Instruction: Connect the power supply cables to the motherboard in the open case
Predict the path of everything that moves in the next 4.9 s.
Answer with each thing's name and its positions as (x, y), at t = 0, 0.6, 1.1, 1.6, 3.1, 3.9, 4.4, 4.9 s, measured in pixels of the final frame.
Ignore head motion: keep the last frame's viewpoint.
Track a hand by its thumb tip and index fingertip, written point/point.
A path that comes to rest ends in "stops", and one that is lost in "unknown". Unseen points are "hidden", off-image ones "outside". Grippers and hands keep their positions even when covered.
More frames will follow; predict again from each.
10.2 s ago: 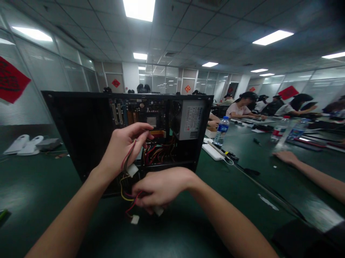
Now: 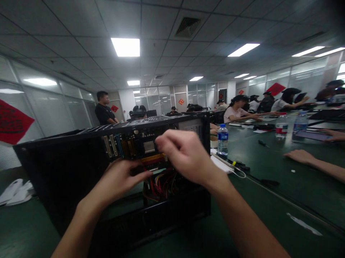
multicolored power cable bundle: (161, 181) (155, 179) (150, 182) (146, 184) (149, 190) (150, 192) (151, 185) (151, 189)
left hand: (150, 173)/(148, 172) (141, 185)/(145, 175) (134, 178)/(132, 171) (130, 181)/(130, 154) (136, 182)/(137, 154) (132, 182)/(136, 160) (138, 173)/(141, 167) (153, 177)/(145, 190)
right hand: (155, 142)/(162, 156) (140, 158)/(150, 171) (133, 167)/(142, 171) (134, 170)/(137, 175) (125, 178)/(138, 184) (139, 177)/(128, 175) (151, 168)/(148, 168) (156, 177)/(154, 174)

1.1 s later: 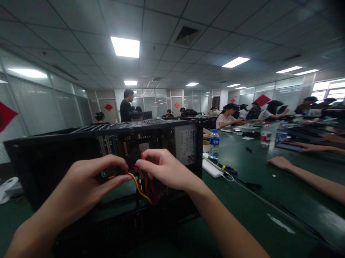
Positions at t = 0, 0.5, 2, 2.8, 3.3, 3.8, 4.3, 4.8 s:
multicolored power cable bundle: (146, 183) (143, 185) (145, 190) (145, 193) (145, 186) (144, 191) stops
left hand: (131, 178)/(128, 172) (127, 181)/(127, 155) (132, 182)/(134, 155) (127, 183)/(132, 161) (133, 174)/(136, 168) (147, 179)/(138, 191) (143, 181)/(138, 193) (141, 181)/(136, 192)
right hand: (131, 167)/(138, 172) (132, 170)/(133, 175) (123, 178)/(134, 184) (134, 178)/(123, 175) (145, 170)/(143, 170) (149, 178)/(148, 175) (150, 179)/(150, 176) (150, 181)/(150, 176)

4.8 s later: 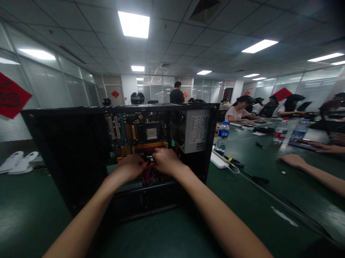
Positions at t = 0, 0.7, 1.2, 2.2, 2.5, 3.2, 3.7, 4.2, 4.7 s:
left hand: (147, 163)/(141, 173) (147, 163)/(144, 171) (148, 162)/(145, 168) (149, 164)/(147, 169) (149, 164)/(147, 169) (148, 164)/(146, 170) (146, 161)/(150, 161) (147, 163)/(151, 163) (144, 161)/(146, 160)
right hand: (155, 164)/(155, 160) (156, 163)/(155, 159) (157, 162)/(154, 158) (154, 163)/(153, 159) (153, 162)/(152, 158) (154, 163)/(152, 156) (155, 163)/(155, 157) (161, 158)/(158, 156) (160, 158)/(159, 159)

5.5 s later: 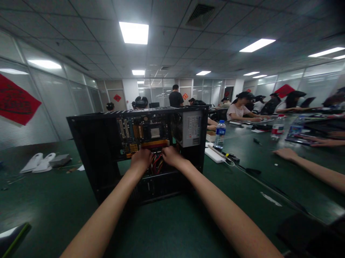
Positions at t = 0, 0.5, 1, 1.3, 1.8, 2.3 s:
open black computer case: (141, 156) (141, 156) (143, 159) (144, 160) (124, 159) (120, 156)
left hand: (152, 154)/(150, 157) (150, 153)/(149, 156) (152, 178)/(151, 179) (150, 179)/(149, 180) (128, 177)/(130, 174) (126, 178)/(127, 171)
right hand: (163, 154)/(161, 156) (160, 151)/(159, 153) (199, 151)/(194, 145) (198, 157)/(192, 154) (175, 158)/(172, 155) (175, 159)/(165, 160)

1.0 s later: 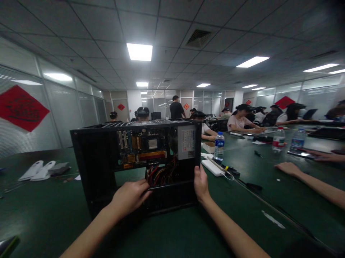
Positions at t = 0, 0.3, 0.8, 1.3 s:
open black computer case: (139, 171) (140, 172) (121, 171) (117, 167)
left hand: (148, 192)/(147, 192) (145, 192)/(145, 194) (124, 189)/(127, 186) (122, 190)/(123, 182)
right hand: (196, 165)/(192, 158) (195, 170)/(190, 167) (172, 171)/(170, 167) (172, 172)/(162, 172)

